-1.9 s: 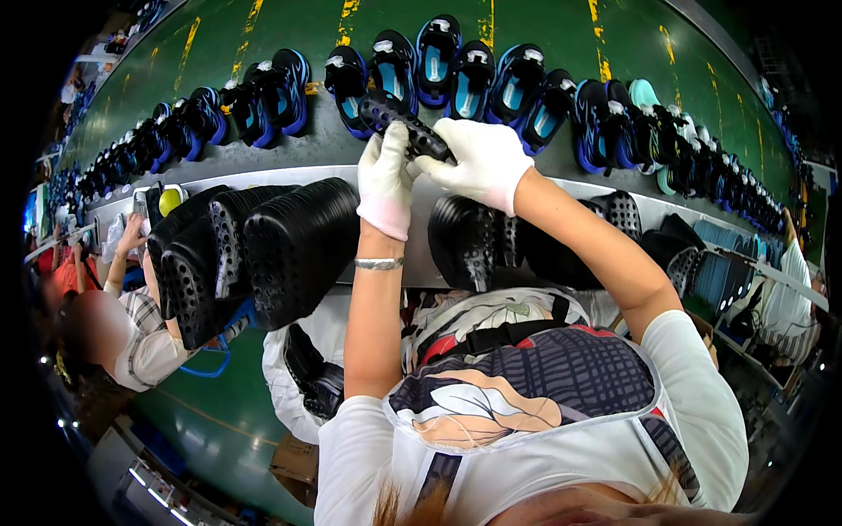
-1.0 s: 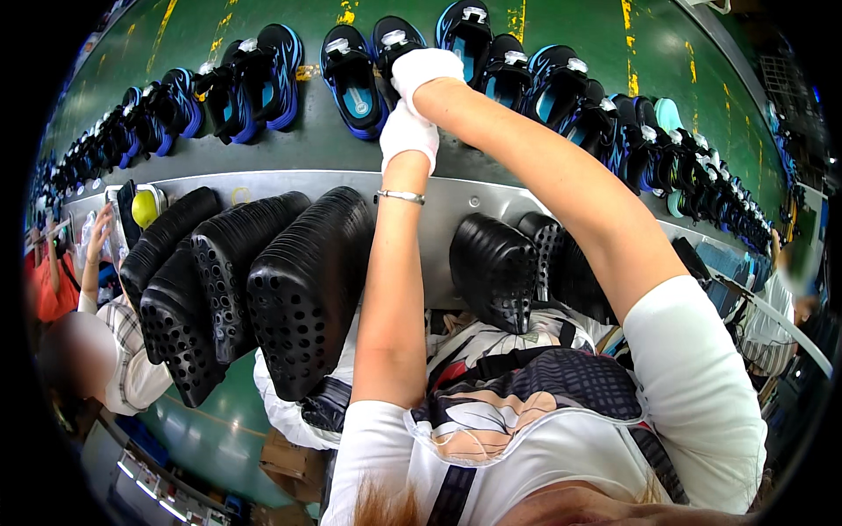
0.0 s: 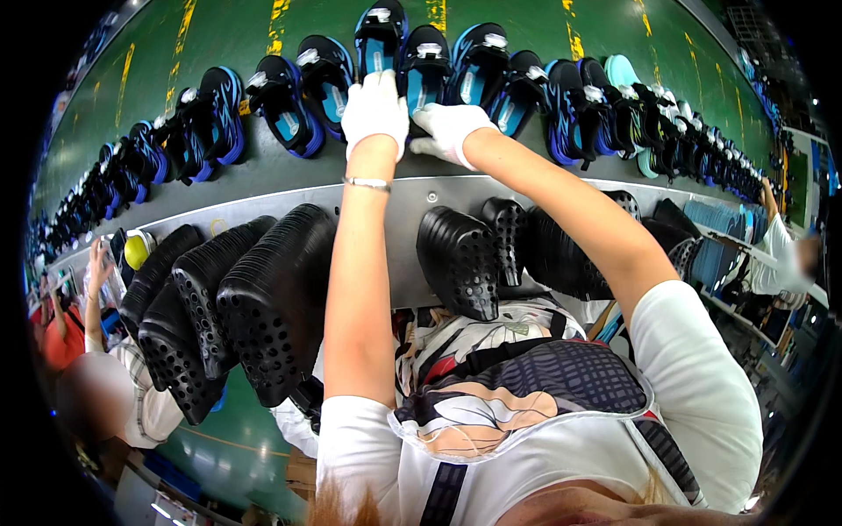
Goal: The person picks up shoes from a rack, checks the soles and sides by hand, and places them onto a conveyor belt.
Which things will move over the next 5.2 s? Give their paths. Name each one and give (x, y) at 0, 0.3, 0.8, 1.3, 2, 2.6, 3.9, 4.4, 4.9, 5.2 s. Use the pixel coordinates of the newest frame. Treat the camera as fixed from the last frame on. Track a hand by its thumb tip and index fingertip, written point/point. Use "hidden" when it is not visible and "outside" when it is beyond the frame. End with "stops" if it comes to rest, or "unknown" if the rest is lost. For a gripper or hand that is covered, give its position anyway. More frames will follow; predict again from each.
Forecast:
black perforated shoe insert: hidden hidden hidden (654, 241) (666, 247) (489, 216) (361, 83) (360, 134) (347, 90) hidden
black and blue sneaker: (380, 45) (399, 73) (362, 76) hidden hidden (424, 111) (345, 77) (335, 73) (332, 79) (322, 83)
black and blue sneaker: (425, 68) (450, 81) (406, 91) stops
left hand: (397, 96)/(386, 74) (436, 119)/(418, 117) (403, 116)/(383, 103) (383, 141)/(361, 112) (408, 180)/(393, 155) (455, 162)/(472, 150) (391, 120)/(380, 112) (290, 107)/(341, 97) (364, 124)/(354, 113) (371, 112)/(361, 111)
right hand: (416, 142)/(426, 124) (466, 134)/(466, 114) (663, 222)/(664, 210) (655, 271)/(664, 258) (653, 273)/(667, 259) (525, 259)/(518, 211) (365, 87)/(392, 83) (380, 156)/(404, 126) (352, 96)/(384, 89) (338, 87)/(353, 79)

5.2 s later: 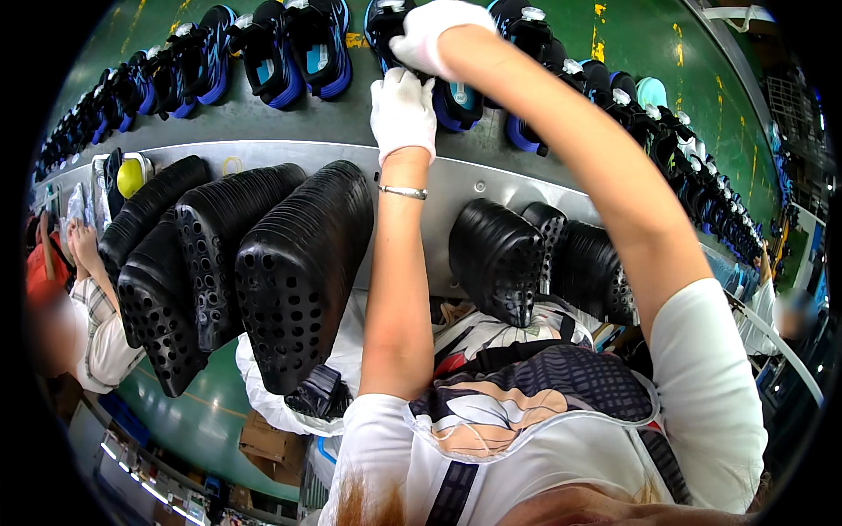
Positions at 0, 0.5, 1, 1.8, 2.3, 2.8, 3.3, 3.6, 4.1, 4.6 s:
black perforated shoe insert: hidden hidden hidden hidden hidden (674, 279) (686, 291) (656, 243) (493, 140) (417, 60)
black and blue sneaker: (389, 37) (384, 43) (367, 40) (328, 41) stops
black and blue sneaker: (455, 87) hidden hidden (425, 53) (426, 52) (392, 50) (392, 50) (392, 50) (392, 50) (397, 42)
black and blue sneaker: hidden hidden hidden (477, 21) (449, 24) stops
left hand: (433, 83)/(421, 79) (421, 81)/(414, 79) (418, 79)/(400, 79) (433, 92)/(414, 80) (460, 97)/(439, 83) (428, 113)/(405, 88) (501, 151)/(486, 126) (627, 210)/(610, 185) (487, 125)/(490, 121) (440, 111)/(424, 94)
right hand: (412, 46)/(426, 43) (403, 49)/(399, 39) (379, 42)/(377, 37) (458, 58)/(471, 48) (526, 114)/(525, 100) (667, 302)/(671, 294) (676, 316)/(684, 308) (659, 281)/(672, 266) (517, 183)/(527, 166) (436, 75)/(450, 76)

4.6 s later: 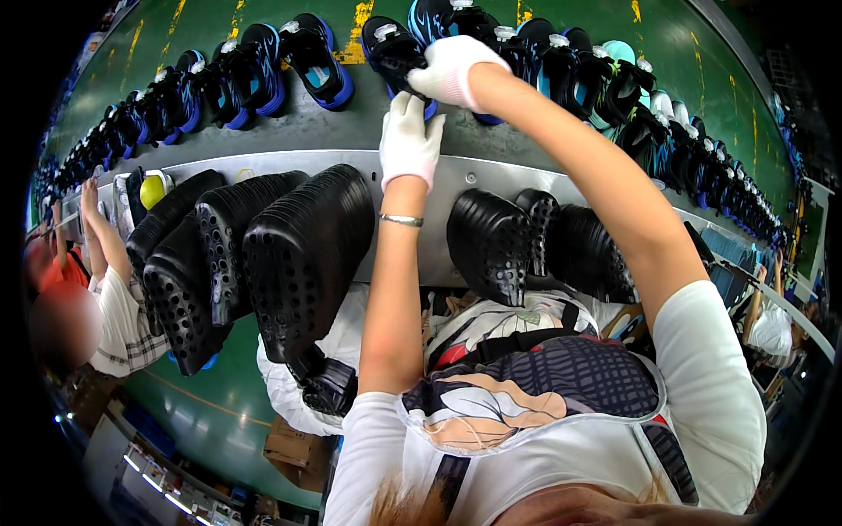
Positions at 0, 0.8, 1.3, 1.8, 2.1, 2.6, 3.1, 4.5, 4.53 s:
black perforated shoe insert: hidden hidden hidden hidden hidden hidden (678, 268) (662, 253) (663, 253)
black and blue sneaker: (392, 55) (376, 53) (362, 51) (305, 68) stops
black and blue sneaker: (445, 24) (445, 24) (445, 24) (415, 47) (417, 40) (398, 40) hidden hidden hidden
left hand: (434, 114)/(418, 99) (410, 98)/(405, 97) (403, 96)/(391, 93) outside (418, 8)/outside outside/(373, 0) (397, 84)/(381, 85) (370, 148)/(360, 134) (374, 149)/(364, 135)
right hand: (423, 80)/(439, 80) (384, 75)/(393, 70) (384, 67)/(380, 56) (538, 161)/(541, 155) (561, 166)/(565, 160) (562, 139)/(568, 136) (695, 255)/(694, 250) (660, 286)/(679, 270) (661, 286)/(679, 271)

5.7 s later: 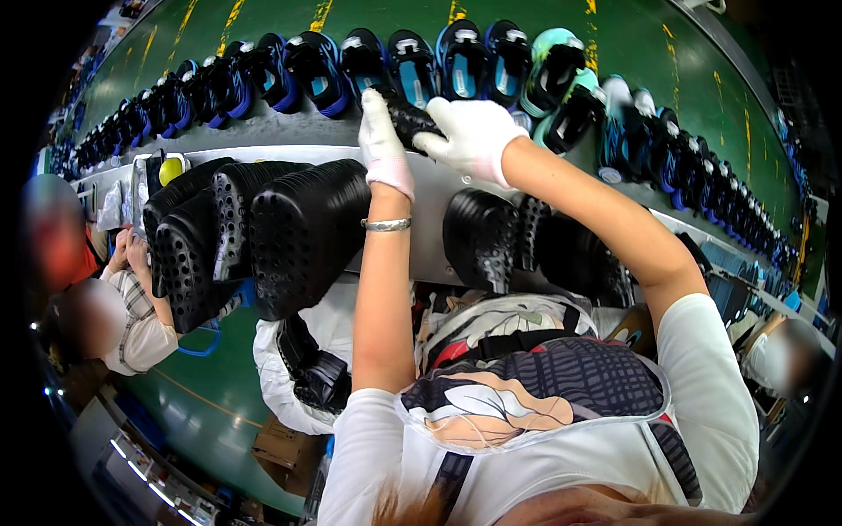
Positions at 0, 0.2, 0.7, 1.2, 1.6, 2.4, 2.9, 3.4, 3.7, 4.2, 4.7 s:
black perforated shoe insert: (408, 122) (371, 83) (356, 72) (370, 60) (383, 62) hidden hidden hidden hidden hidden hidden
black perforated shoe insert: hidden hidden hidden hidden hidden hidden hidden (692, 278) (682, 273) (689, 227) (434, 139)
black and blue sneaker: (364, 66) (358, 63) (351, 63) (360, 60) (381, 61) (367, 65) (358, 58) hidden hidden hidden (333, 77)
left hand: (363, 96)/(388, 97) (378, 109)/(367, 97) (383, 100)/(373, 96) (371, 91)/(357, 77) (379, 80)/(375, 85) (407, 101)/(402, 102) (390, 95)/(376, 95) (387, 101)/(371, 83) (439, 130)/(428, 110) (568, 153)/(546, 122) (420, 121)/(438, 112)
right hand: (418, 140)/(443, 128) (393, 94)/(413, 91) (366, 76)/(387, 71) (387, 62)/(411, 57) (404, 67)/(419, 64) (374, 59)/(380, 59) (393, 69)/(396, 63) (689, 294)/(691, 289) (675, 301)/(681, 290) (692, 271)/(701, 254) (468, 177)/(487, 150)

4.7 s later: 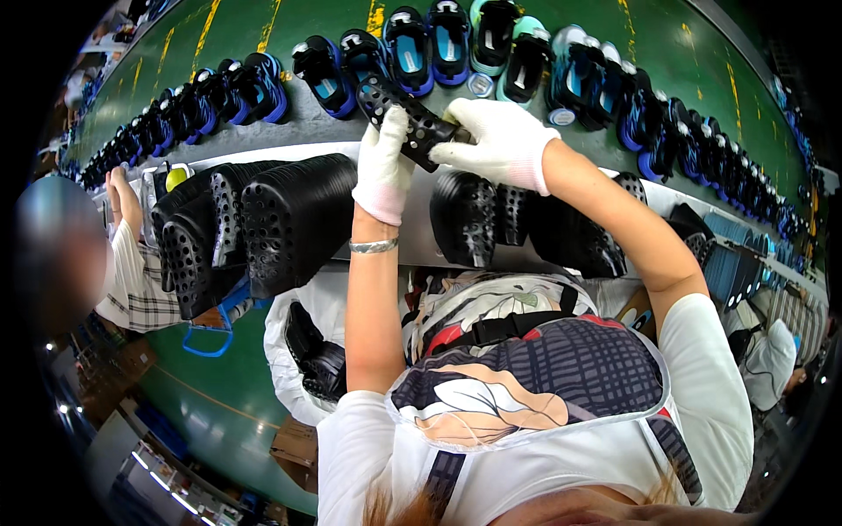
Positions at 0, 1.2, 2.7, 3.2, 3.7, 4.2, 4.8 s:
black perforated shoe insert: hidden hidden hidden (674, 247) (689, 242) (456, 168) (401, 91)
black and blue sneaker: (367, 63) (349, 60) hidden hidden hidden (295, 76) (295, 76)
black and blue sneaker: (408, 50) (408, 50) (391, 84) (379, 79) (379, 79) (379, 79) (386, 79)
left hand: (393, 107)/(412, 99) (382, 98)/(381, 99) (449, 103)/(441, 79) (460, 128)/(452, 107) (515, 140)/(503, 114) (422, 117)/(447, 113) (408, 130)/(396, 116)
right hand: (439, 153)/(460, 128) (359, 75)/(363, 69) (650, 158)/(648, 144) (668, 276)/(685, 256) (680, 281)/(699, 254) (478, 189)/(498, 166) (413, 100)/(433, 88)

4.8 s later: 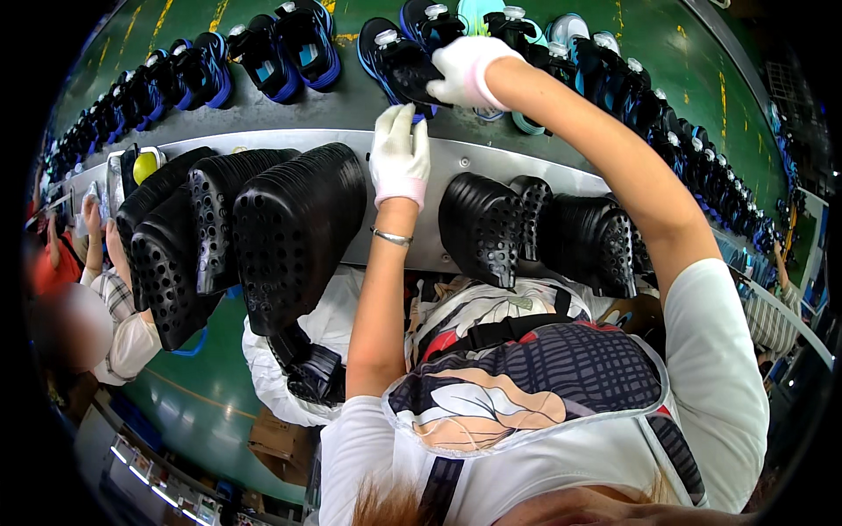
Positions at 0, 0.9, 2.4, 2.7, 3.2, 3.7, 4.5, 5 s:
black perforated shoe insert: hidden hidden (672, 247) (691, 240) (479, 133) (417, 79) hidden hidden
black and blue sneaker: (392, 60) (381, 60) hidden hidden (304, 52) stops
black and blue sneaker: (430, 22) (430, 22) (430, 22) (430, 22) (430, 22) (430, 22) (369, 34) (356, 27)
left hand: (424, 121)/(410, 104) (423, 109)/(417, 115) (470, 128)/(458, 108) (519, 136)/(511, 118) (480, 122)/(493, 109) (413, 70)/(414, 78) (399, 74)/(393, 77) (383, 72)/(376, 74)
right hand: (436, 89)/(455, 77) (401, 79)/(399, 71) (667, 277)/(672, 266) (690, 267)/(698, 254) (521, 177)/(523, 141) (432, 90)/(459, 94) (380, 55)/(378, 46) (372, 49)/(374, 44)

